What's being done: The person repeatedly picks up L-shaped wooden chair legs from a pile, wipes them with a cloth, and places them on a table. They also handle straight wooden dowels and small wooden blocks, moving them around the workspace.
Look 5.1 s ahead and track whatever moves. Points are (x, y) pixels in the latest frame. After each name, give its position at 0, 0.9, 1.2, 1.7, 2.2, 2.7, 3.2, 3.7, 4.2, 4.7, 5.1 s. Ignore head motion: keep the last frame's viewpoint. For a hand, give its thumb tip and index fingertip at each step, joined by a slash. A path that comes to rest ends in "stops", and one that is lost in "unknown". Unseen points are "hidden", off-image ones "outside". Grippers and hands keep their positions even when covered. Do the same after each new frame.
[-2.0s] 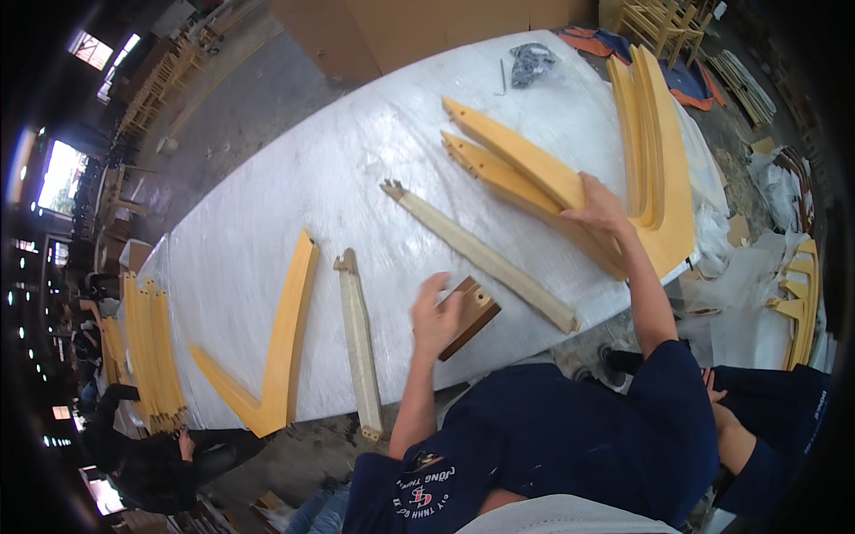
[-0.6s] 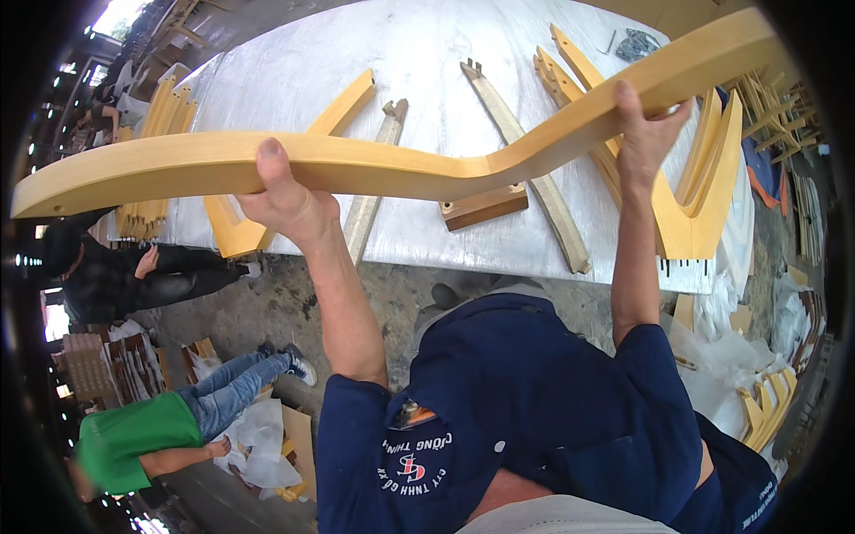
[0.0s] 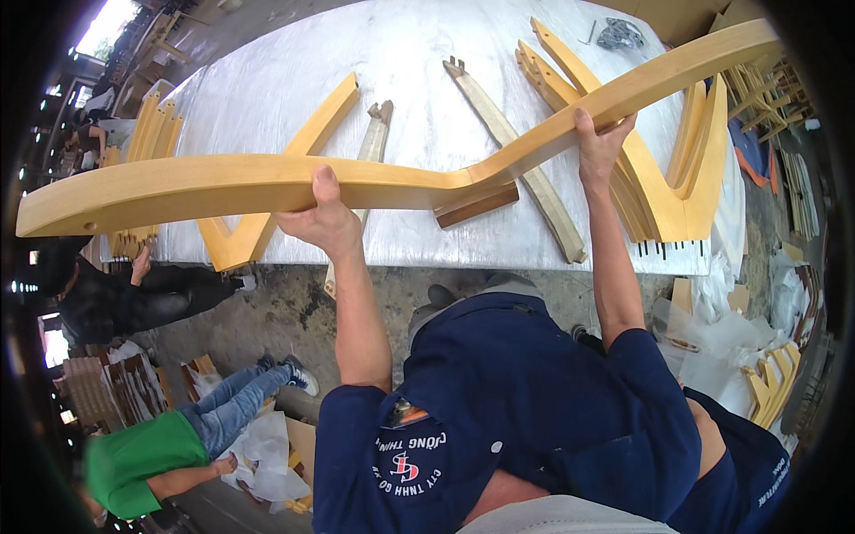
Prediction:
L-shaped yellow wooden chair leg: (461, 186) (392, 270) (376, 271) (351, 269) (342, 283) (324, 297) (324, 310) (363, 281) (376, 264) (237, 294) (233, 271)
long grey-beige wooden template stick: (521, 158) (521, 158) (518, 149) (482, 52) (326, 93) (299, 132) (328, 156) (493, 120) (541, 146) (482, 107) (482, 107)
left hand: (318, 166)/(299, 167) (238, 218)/(190, 166) (300, 145)/(293, 144) (270, 129)/(280, 131) (260, 133)/(280, 125) (266, 136)/(280, 112) (308, 131)/(303, 93) (303, 157)/(311, 144) (371, 214)/(361, 199) (132, 246)/(150, 233) (194, 203)/(196, 214)
right hand: (577, 107)/(626, 98) (510, 161)/(523, 133) (518, 171)/(527, 135) (504, 79)/(477, 110) (365, 183)/(373, 106) (344, 197)/(352, 121) (339, 195)/(374, 129) (477, 143)/(493, 112) (525, 123)/(533, 114) (357, 84)/(342, 101) (297, 146)/(307, 159)

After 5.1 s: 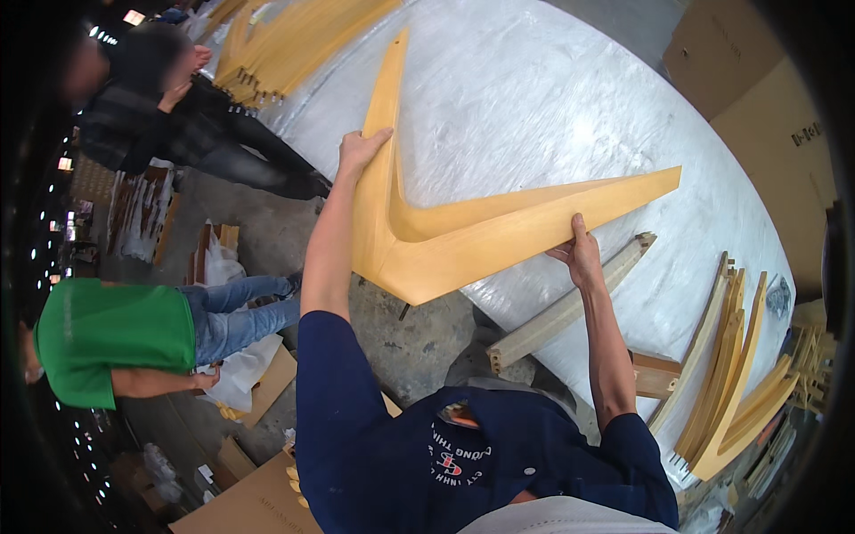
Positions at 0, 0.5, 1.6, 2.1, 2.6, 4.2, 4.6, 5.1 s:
L-shaped yellow wooden chair leg: (401, 267) (364, 211) (366, 252) (648, 363) stops
L-shaped yellow wooden chair leg: (711, 458) (711, 458) hidden (708, 459) (673, 418) (680, 429) (675, 408) (669, 399)
left hand: (389, 130)/(373, 138) (386, 139)/(369, 128) (374, 209)/(369, 217) (476, 307)/(466, 294) (708, 399)/(705, 386) (682, 423)/(671, 387) (680, 436)/(672, 406) (677, 437)/(668, 405)
right hand: (580, 213)/(561, 218) (564, 202)/(562, 222) (487, 235)/(453, 193) (725, 355)/(746, 351) (731, 425)/(739, 439) (751, 417)/(766, 407) (751, 417)/(763, 408) (753, 408)/(766, 399)

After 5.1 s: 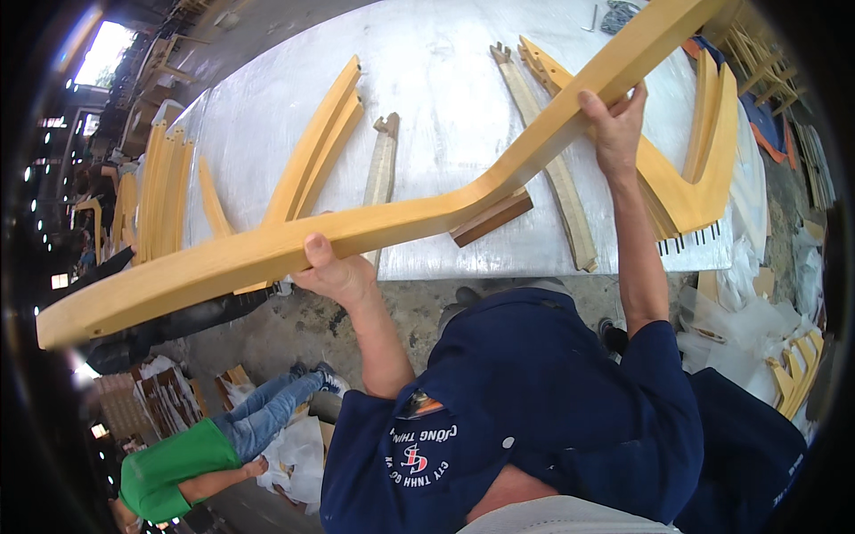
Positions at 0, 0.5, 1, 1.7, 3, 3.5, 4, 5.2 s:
L-shaped yellow wooden chair leg: (468, 203) (461, 212) (367, 280) (388, 300) (365, 292) (364, 299) (369, 304) (299, 299)
long grey-beige wooden template stick: (550, 158) (550, 158) (550, 158) (544, 139) (333, 111) (312, 128) (318, 188) (524, 136)
left hand: (310, 234)/(303, 221) (345, 233)/(337, 217) (203, 352)/(137, 272) (329, 194)/(325, 191) (298, 164)/(319, 145) (304, 168)/(312, 132) (316, 171)/(334, 138) (272, 254)/(268, 233)
right hand: (578, 92)/(620, 70) (576, 123)/(617, 100) (473, 54)/(486, 28) (542, 156)/(548, 132) (358, 168)/(360, 101) (330, 175)/(342, 110) (324, 166)/(337, 112) (435, 117)/(458, 112)

